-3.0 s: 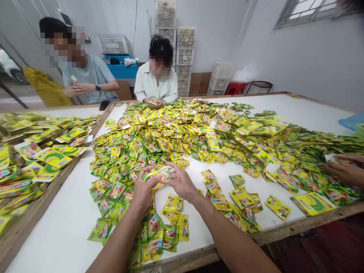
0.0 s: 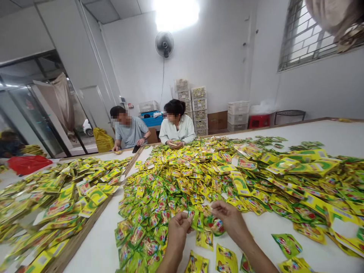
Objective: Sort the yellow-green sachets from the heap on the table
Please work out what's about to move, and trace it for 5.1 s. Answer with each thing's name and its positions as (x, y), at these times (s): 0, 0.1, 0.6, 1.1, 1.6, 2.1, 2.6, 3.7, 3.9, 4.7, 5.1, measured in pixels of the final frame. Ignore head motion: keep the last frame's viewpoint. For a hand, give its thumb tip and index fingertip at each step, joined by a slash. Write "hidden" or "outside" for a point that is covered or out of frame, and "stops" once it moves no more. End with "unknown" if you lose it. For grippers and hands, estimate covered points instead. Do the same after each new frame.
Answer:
small yellow sachet: hidden hidden hidden (208, 214) (195, 224) (192, 225) (196, 222) hidden hidden hidden hidden
small green sachet: hidden hidden hidden (225, 211) (209, 214) (202, 223) (203, 216) (240, 181) (232, 179) (213, 201) (205, 217)
yellow-green carton pack: hidden hidden hidden hidden hidden hidden hidden hidden hidden (189, 218) (197, 237)
left hand: (195, 215)/(192, 221) (195, 216)/(193, 220) (193, 213)/(190, 215) (209, 217)/(204, 209) (195, 219)/(186, 223) (195, 220)/(192, 221) (202, 223)/(199, 226) (191, 213)/(190, 217) (188, 208)/(188, 214) (200, 229)/(195, 215) (207, 247)/(203, 233)
right hand: (211, 210)/(211, 210) (213, 207)/(213, 206) (212, 205)/(214, 206) (220, 200)/(232, 212) (207, 209)/(209, 212) (199, 223)/(200, 224) (200, 215)/(203, 216) (231, 179)/(240, 182) (227, 184)/(231, 183) (205, 203)/(205, 199) (202, 220)/(201, 215)

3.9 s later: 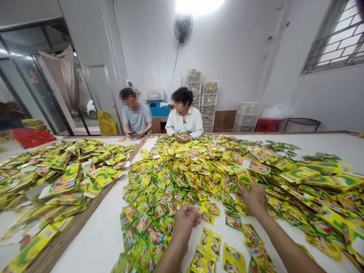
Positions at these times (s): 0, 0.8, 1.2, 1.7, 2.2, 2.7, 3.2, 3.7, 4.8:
small green sachet: (245, 181) (228, 201) (216, 216) (218, 217) (215, 222) (211, 216) hidden hidden hidden
yellow-green carton pack: hidden (201, 215) (208, 235) (209, 231) (209, 237) (203, 235) (198, 232) (203, 220) hidden
left hand: (200, 205)/(198, 211) (213, 228)/(206, 212) (219, 248)/(213, 231) (219, 246)/(214, 234) (221, 259)/(215, 236) (221, 247)/(216, 232) (209, 236)/(206, 229) (211, 235)/(205, 230) (153, 186)/(147, 188)
right hand: (238, 185)/(242, 185) (220, 202)/(218, 198) (214, 219)/(212, 213) (214, 217)/(211, 212) (212, 225)/(209, 222) (209, 222)/(204, 212) (200, 224)/(199, 223) (203, 218)/(207, 229) (224, 201)/(233, 215)

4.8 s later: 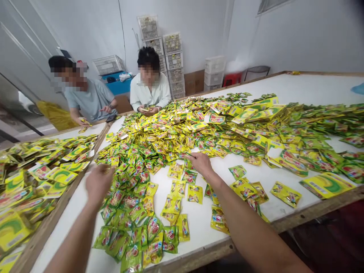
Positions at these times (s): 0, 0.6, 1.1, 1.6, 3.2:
small yellow sachet: hidden (168, 162) (156, 175) hidden (163, 174)
small green sachet: hidden (187, 159) (175, 170) (169, 170) (171, 172)
left hand: (113, 166)/(110, 170) (170, 164)/(168, 164) (152, 168)/(152, 172) unknown
right hand: (185, 155)/(193, 163) (188, 154)/(188, 152) (176, 166)/(178, 169) (165, 174)/(167, 174) unknown

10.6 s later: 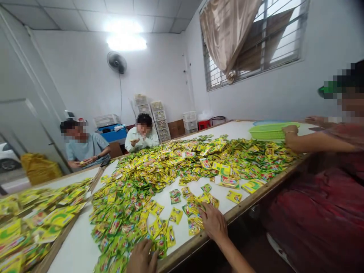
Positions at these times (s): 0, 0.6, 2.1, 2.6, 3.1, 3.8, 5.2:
yellow-green carton pack: hidden hidden (198, 196) (197, 195) (181, 208) (153, 217) (152, 217)
right hand: (201, 209)/(200, 205) (201, 210)/(202, 205) (199, 213)/(200, 210) (203, 204)/(204, 201) (176, 219)/(174, 216) (161, 198)/(163, 198) (153, 210)/(155, 216)

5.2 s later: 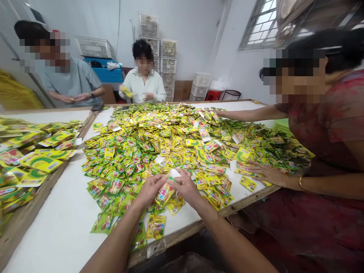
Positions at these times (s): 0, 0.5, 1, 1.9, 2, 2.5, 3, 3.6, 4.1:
yellow-green carton pack: (166, 189) (127, 171) hidden hidden hidden hidden hidden hidden hidden
yellow-green carton pack: hidden hidden (209, 171) (141, 176) (143, 173) (151, 181) (157, 187) stops
left hand: (167, 177)/(171, 180) (133, 173)/(129, 173) (92, 167)/(88, 167) (143, 171)/(142, 167) (145, 171)/(142, 166) (155, 177)/(155, 176) (159, 180)/(161, 181) (158, 179)/(161, 178) (156, 177)/(161, 176)
right hand: (166, 181)/(168, 187) (206, 169)/(208, 164) (206, 173)/(208, 165) (169, 167)/(166, 158) (169, 171)/(165, 161) (172, 158)/(171, 155) (161, 172)/(162, 168) (160, 175)/(163, 174) (157, 184)/(158, 183)

